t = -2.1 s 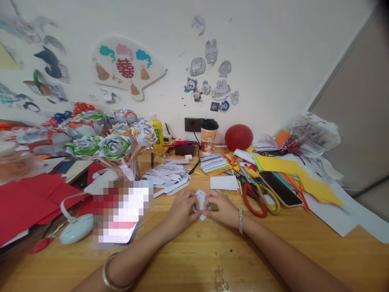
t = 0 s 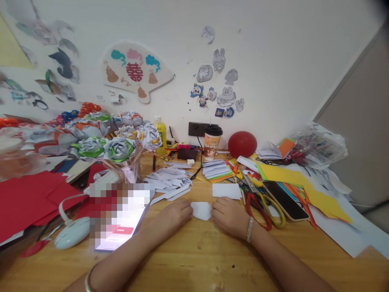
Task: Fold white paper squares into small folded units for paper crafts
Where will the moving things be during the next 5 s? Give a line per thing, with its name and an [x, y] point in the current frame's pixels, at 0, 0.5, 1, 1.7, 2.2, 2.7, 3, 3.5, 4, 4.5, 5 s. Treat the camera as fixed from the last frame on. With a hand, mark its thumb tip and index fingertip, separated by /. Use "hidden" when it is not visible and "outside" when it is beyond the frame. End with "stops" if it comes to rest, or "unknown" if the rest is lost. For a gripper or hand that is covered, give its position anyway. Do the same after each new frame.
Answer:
left hand: [192, 213]/[192, 219] [191, 209]/[191, 215] [191, 216]/[195, 216] [200, 241]/[197, 209] [191, 222]/[200, 211] [187, 213]/[185, 223] [185, 215]/[187, 220] [187, 210]/[187, 217] [193, 214]/[196, 215] [184, 219]/[187, 220] [193, 213]/[192, 221]
right hand: [210, 215]/[213, 219] [207, 214]/[210, 216] [209, 212]/[212, 211] [200, 233]/[199, 232] [210, 219]/[205, 212] [207, 213]/[210, 217] [208, 214]/[208, 216] [206, 210]/[208, 213] [206, 209]/[209, 209] [207, 209]/[208, 208] [204, 211]/[206, 216]

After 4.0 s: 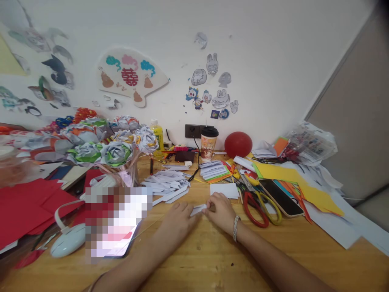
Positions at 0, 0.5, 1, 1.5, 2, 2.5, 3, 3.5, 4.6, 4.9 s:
left hand: [191, 215]/[195, 215] [183, 220]/[186, 221] [192, 214]/[191, 222] [187, 211]/[184, 215] [186, 211]/[182, 213] [186, 213]/[185, 214] [188, 212]/[186, 218] [190, 210]/[188, 215] [187, 212]/[188, 220] [185, 208]/[186, 216]

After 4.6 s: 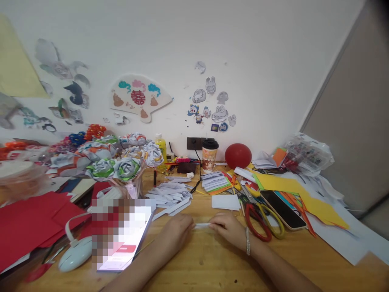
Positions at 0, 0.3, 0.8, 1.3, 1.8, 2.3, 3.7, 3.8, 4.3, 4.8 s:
white paper piece: [202, 225] [203, 222] [179, 185] hidden hidden hidden hidden hidden hidden hidden
white paper piece: [226, 202] [226, 202] [226, 202] [221, 202] [220, 202] [206, 230] [201, 228] [204, 227] [206, 226] [208, 223]
left hand: [190, 225]/[191, 233] [188, 221]/[189, 229] [175, 220]/[180, 220] [184, 229]/[189, 231] [190, 230]/[193, 234] [195, 236]/[193, 242] [206, 260]/[215, 242] [206, 260]/[215, 242] [195, 259]/[205, 244] [200, 255]/[207, 234]
right hand: [208, 223]/[207, 229] [211, 216]/[209, 223] [182, 190]/[178, 183] [223, 205]/[222, 204] [222, 206]/[224, 211] [211, 238]/[212, 243] [212, 224]/[208, 221] [211, 226]/[208, 218] [222, 228]/[216, 214] [218, 230]/[218, 225]

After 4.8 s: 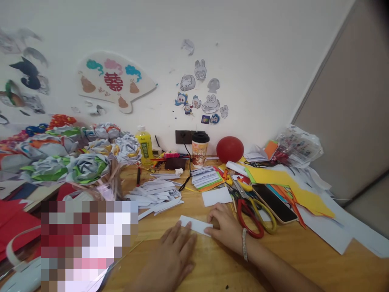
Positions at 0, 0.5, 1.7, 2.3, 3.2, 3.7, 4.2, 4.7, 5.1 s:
white paper piece: [196, 225] [196, 225] [195, 224] [199, 238] [191, 234] [191, 230] [191, 237] [192, 235] [192, 232]
left hand: [187, 261]/[196, 236] [186, 261]/[197, 239] [176, 250]/[185, 231] [189, 238]/[198, 234] [189, 250]/[184, 257] [189, 244]/[189, 249] [191, 254]/[189, 257] [188, 247]/[188, 251] [190, 243]/[189, 248]
right hand: [208, 231]/[208, 225] [208, 228]/[207, 224] [209, 232]/[206, 223] [200, 240]/[197, 235] [199, 250]/[198, 254] [194, 245]/[197, 242] [197, 257]/[198, 252] [195, 246]/[197, 246] [196, 244]/[198, 242]

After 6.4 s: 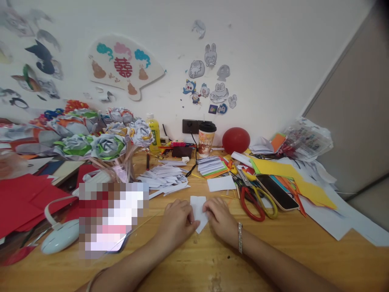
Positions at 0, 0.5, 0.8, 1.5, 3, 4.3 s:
left hand: [197, 222]/[192, 222] [183, 206]/[189, 199] [187, 215]/[198, 207] [193, 222]/[199, 220] [196, 215]/[192, 219] [187, 207]/[190, 208]
right hand: [205, 216]/[203, 215] [198, 231]/[198, 214] [212, 206]/[206, 201] [202, 216]/[202, 218] [200, 218]/[202, 218] [203, 228]/[201, 213]

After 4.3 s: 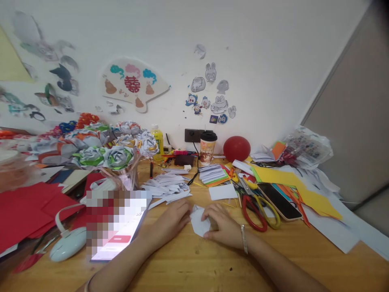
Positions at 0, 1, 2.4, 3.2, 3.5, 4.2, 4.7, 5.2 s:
white paper piece: [200, 221] [201, 213] [200, 212] [195, 224] [201, 224] [199, 217] stops
left hand: [189, 216]/[192, 217] [193, 219]/[192, 225] [189, 216]/[193, 209] [198, 248]/[196, 214] [196, 240]/[205, 221] [191, 218]/[190, 226] [187, 216]/[188, 224] [188, 214]/[189, 220]
right hand: [205, 237]/[203, 222] [209, 225]/[209, 218] [211, 215]/[212, 214] [201, 235]/[194, 238] [212, 216]/[202, 212] [208, 218]/[210, 221] [208, 217]/[208, 223] [207, 216]/[207, 220]

